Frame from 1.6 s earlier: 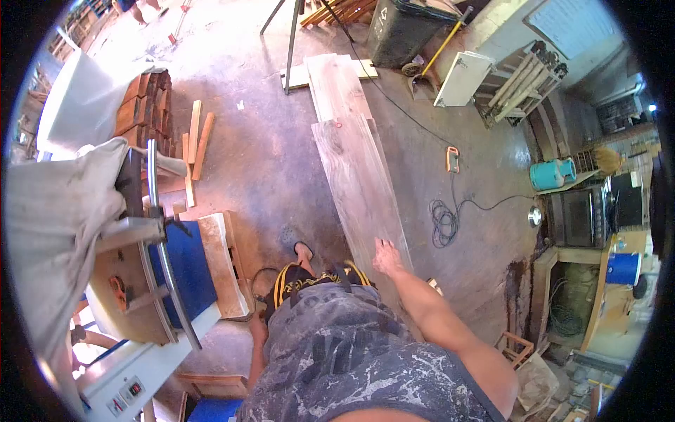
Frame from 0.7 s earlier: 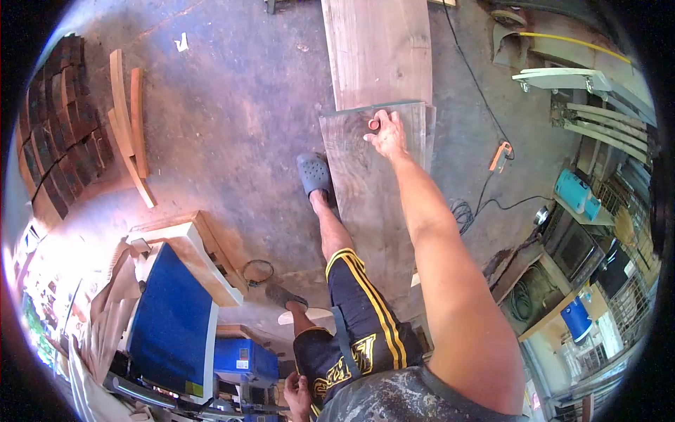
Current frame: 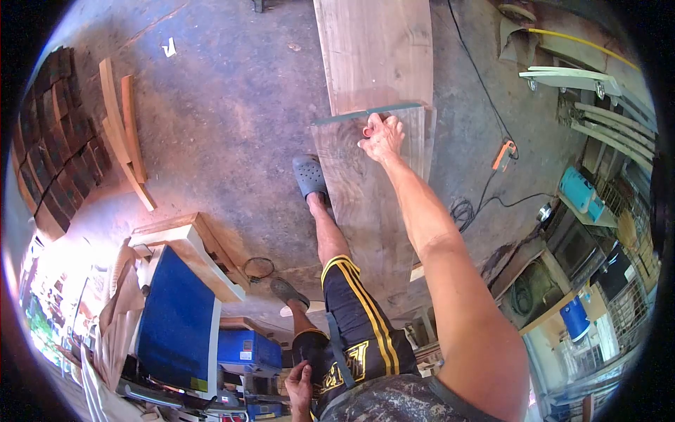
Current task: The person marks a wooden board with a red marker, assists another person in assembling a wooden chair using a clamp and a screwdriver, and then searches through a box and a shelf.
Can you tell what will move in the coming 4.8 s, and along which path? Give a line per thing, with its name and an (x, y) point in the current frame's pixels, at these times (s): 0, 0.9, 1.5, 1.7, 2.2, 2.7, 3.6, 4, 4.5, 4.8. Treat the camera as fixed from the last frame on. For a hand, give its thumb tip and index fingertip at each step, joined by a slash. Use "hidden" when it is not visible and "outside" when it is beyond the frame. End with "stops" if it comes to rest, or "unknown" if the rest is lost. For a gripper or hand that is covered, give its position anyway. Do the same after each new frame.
small round red cap: (368, 132) (332, 272) outside outside outside hidden hidden hidden hidden hidden
left hand: (308, 367)/(307, 363) (301, 389)/(290, 377) outside outside outside outside outside outside outside (207, 404)/(206, 389)
right hand: (364, 144)/(372, 128) (318, 338)/(332, 365) outside outside outside outside (381, 356)/(385, 338) (336, 418)/(335, 396) (588, 156)/(573, 62) unknown

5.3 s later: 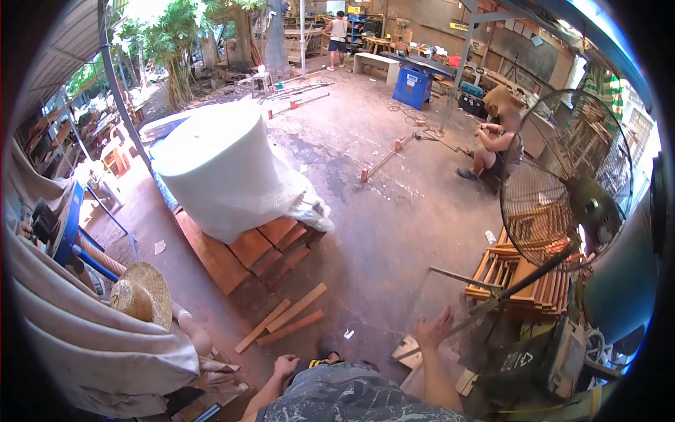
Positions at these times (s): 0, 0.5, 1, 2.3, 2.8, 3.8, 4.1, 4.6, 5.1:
left hand: (297, 360)/(294, 359) (295, 326)/(292, 326) (342, 243)/(338, 246) (349, 202)/(345, 205) (349, 194)/(347, 197) (348, 190)/(345, 193) (361, 186)/(357, 190) (410, 179)/(405, 182) (416, 182)/(414, 184)
right hand: (424, 319)/(449, 305) (435, 205)/(446, 198) (492, 119)/(499, 113) (496, 107)/(501, 108) (501, 115)/(506, 118) (500, 108)/(503, 109) (498, 116)/(499, 115) (470, 135)/(469, 134) (466, 142)/(464, 143)

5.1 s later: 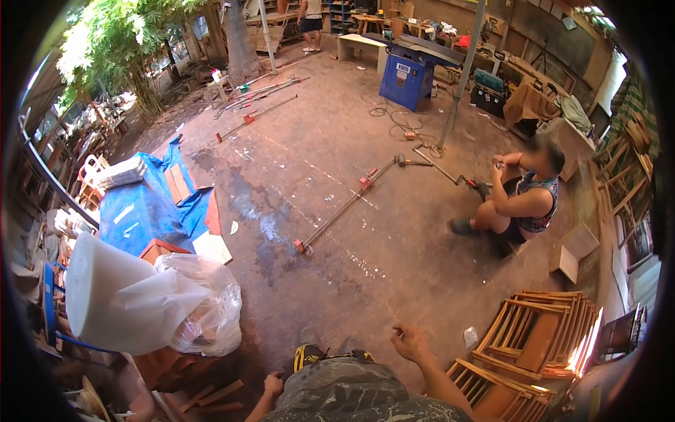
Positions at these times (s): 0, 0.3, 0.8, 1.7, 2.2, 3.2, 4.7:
left hand: (281, 377)/(282, 373) (280, 373)/(284, 367) (283, 341)/(282, 345) (270, 272)/(270, 276) (293, 201)/(291, 205) (279, 113)/(280, 116) (301, 79)/(301, 81)
right hand: (394, 338)/(397, 329) (389, 335)/(390, 325) (368, 301)/(370, 293) (345, 223)/(348, 223) (355, 140)/(355, 141) (327, 78)/(329, 80) (345, 75)/(347, 78)

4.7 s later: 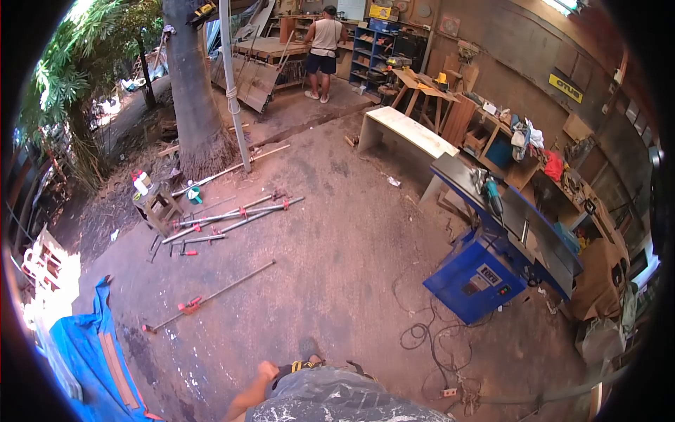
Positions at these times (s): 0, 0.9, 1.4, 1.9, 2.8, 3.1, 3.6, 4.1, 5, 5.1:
left hand: (276, 367)/(275, 367) (291, 280)/(288, 282) (302, 215)/(300, 218) (287, 149)/(287, 153) (300, 126)/(299, 130) (302, 125)/(300, 129) (295, 110)/(294, 113) (289, 104)/(289, 107) (296, 76)/(295, 78) (295, 75)/(295, 77)
right hand: (386, 392)/(388, 395) (387, 241)/(386, 244) (373, 206)/(372, 209) (358, 170)/(358, 172) (352, 112)/(351, 113) (352, 127)/(353, 129) (339, 103)/(340, 105) (327, 99)/(330, 101) (330, 81)/(333, 82) (332, 88)/(334, 90)

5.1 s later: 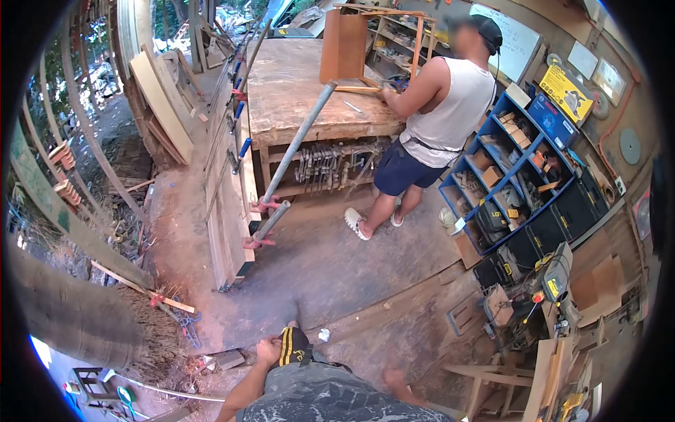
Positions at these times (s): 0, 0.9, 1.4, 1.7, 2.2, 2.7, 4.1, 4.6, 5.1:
left hand: (278, 341)/(278, 338) (279, 268)/(280, 267) (278, 264)/(278, 263) (279, 266)/(279, 265) (270, 277)/(270, 276) stops
right hand: (383, 370)/(385, 372) (364, 316)/(372, 316) (366, 304)/(372, 303) (362, 303)/(368, 302) (362, 309)/(368, 309) (361, 302)/(368, 302) stops

